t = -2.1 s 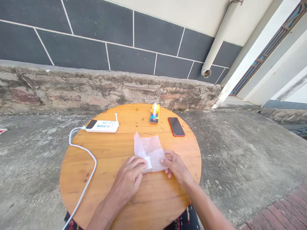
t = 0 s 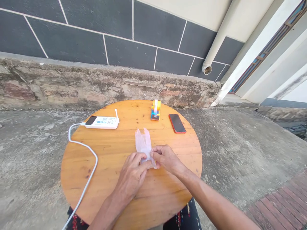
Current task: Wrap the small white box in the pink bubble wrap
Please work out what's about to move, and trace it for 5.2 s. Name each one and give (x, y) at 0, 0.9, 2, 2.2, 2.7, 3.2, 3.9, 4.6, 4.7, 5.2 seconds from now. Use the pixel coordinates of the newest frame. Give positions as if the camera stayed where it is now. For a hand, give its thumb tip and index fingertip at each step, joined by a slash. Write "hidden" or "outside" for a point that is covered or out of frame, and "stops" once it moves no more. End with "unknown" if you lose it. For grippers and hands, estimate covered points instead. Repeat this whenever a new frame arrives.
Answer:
left hand: (142, 165)/(153, 164) (143, 165)/(150, 155) (145, 162)/(149, 161) (144, 162)/(150, 163) (148, 161)/(150, 162) (145, 164)/(149, 165) (145, 164)/(149, 162) stops
right hand: (151, 154)/(151, 158) (153, 163)/(147, 161) (154, 164)/(152, 163) (155, 165)/(151, 164) (154, 165)/(148, 163) (157, 144)/(149, 141) (152, 139)/(144, 139) (148, 137)/(143, 141) (147, 138)/(142, 141) (146, 141)/(142, 146)

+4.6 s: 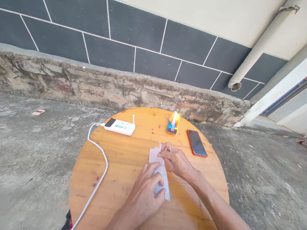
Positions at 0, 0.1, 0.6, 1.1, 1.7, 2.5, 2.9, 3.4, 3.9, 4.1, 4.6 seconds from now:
pink bubble wrap: (159, 171) (159, 171) (160, 173) (159, 169) (159, 169) (160, 171) (160, 170) (160, 169) (160, 172) (160, 175) (160, 179)
left hand: (156, 189)/(162, 189) (156, 189)/(162, 188) (157, 189)/(163, 189) (157, 188)/(161, 190) (157, 188)/(161, 189) (156, 188)/(162, 189) (157, 188)/(162, 190) (157, 187)/(162, 190) (158, 190)/(161, 194) (159, 189)/(161, 194) (159, 181)/(163, 188)
right hand: (163, 155)/(157, 158) (162, 155)/(155, 158) (160, 158)/(154, 162) (170, 169)/(159, 169) (171, 175)/(162, 169) (165, 203)/(161, 182) (166, 197)/(162, 186) (165, 195)/(161, 185) (162, 199)/(160, 187) (162, 201)/(161, 189) (162, 191)/(158, 185)

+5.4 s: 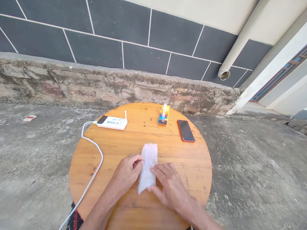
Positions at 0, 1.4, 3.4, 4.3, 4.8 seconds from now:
left hand: (141, 161)/(143, 167) (143, 161)/(141, 165) (140, 179)/(148, 168) (142, 187)/(150, 182) (141, 188)/(149, 182)
right hand: (150, 188)/(149, 173) (150, 187)/(149, 175) (147, 170)/(149, 170) (155, 166)/(146, 167) (147, 165)/(143, 170)

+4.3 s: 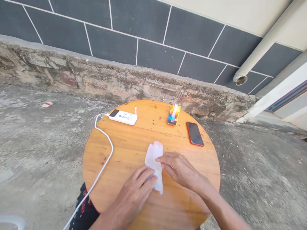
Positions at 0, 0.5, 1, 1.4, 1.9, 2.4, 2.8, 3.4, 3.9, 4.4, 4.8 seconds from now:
small white box: (153, 177) (152, 178) (153, 178) (156, 178) (155, 168) (157, 168) (155, 172) (154, 171) (155, 171) (154, 169) (155, 167)
left hand: (151, 184)/(158, 180) (149, 184)/(157, 180) (150, 182)/(158, 179) (149, 178)/(161, 172) (154, 167)/(156, 168) (149, 176)/(152, 162) (149, 174)/(151, 163) (136, 173)/(137, 165) (145, 171)/(150, 159) (152, 174)/(154, 161) (152, 173)/(154, 162)
right hand: (164, 165)/(155, 165) (155, 163)/(151, 167) (160, 165)/(154, 169) (162, 170)/(157, 162) (159, 180)/(160, 158) (158, 178)/(156, 166) (155, 169)/(152, 164) (157, 165)/(153, 158) (157, 167)/(154, 162) (156, 162)/(154, 169) (161, 152)/(157, 153)

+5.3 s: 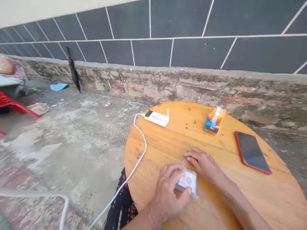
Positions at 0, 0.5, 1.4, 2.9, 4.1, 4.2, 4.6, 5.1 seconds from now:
left hand: (185, 190)/(188, 174) (186, 190)/(189, 174) (184, 186)/(188, 173) (184, 186)/(184, 170) (187, 186)/(187, 172) (187, 187)/(186, 172) (185, 189)/(179, 163) (183, 187)/(185, 174)
right hand: (189, 157)/(183, 158) (188, 156)/(189, 162) (189, 159)/(187, 163) (193, 175)/(186, 173) (190, 189)/(184, 173) (191, 189)/(184, 171) (189, 204)/(195, 165) (191, 194)/(189, 168)

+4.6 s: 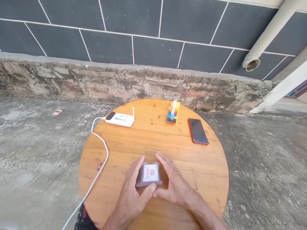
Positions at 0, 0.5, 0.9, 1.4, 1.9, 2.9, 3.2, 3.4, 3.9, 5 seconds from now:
left hand: (151, 181)/(144, 158) (149, 180)/(151, 166) (149, 179)/(147, 161) (150, 179)/(149, 162) (147, 182)/(146, 159) stops
right hand: (155, 193)/(158, 155) (157, 183)/(152, 160) (153, 188)/(154, 160) (156, 182)/(154, 160) (156, 186)/(156, 159) (155, 182)/(150, 168) (156, 187)/(156, 159) (157, 187)/(157, 158) (156, 183)/(155, 161) (155, 188)/(153, 162)

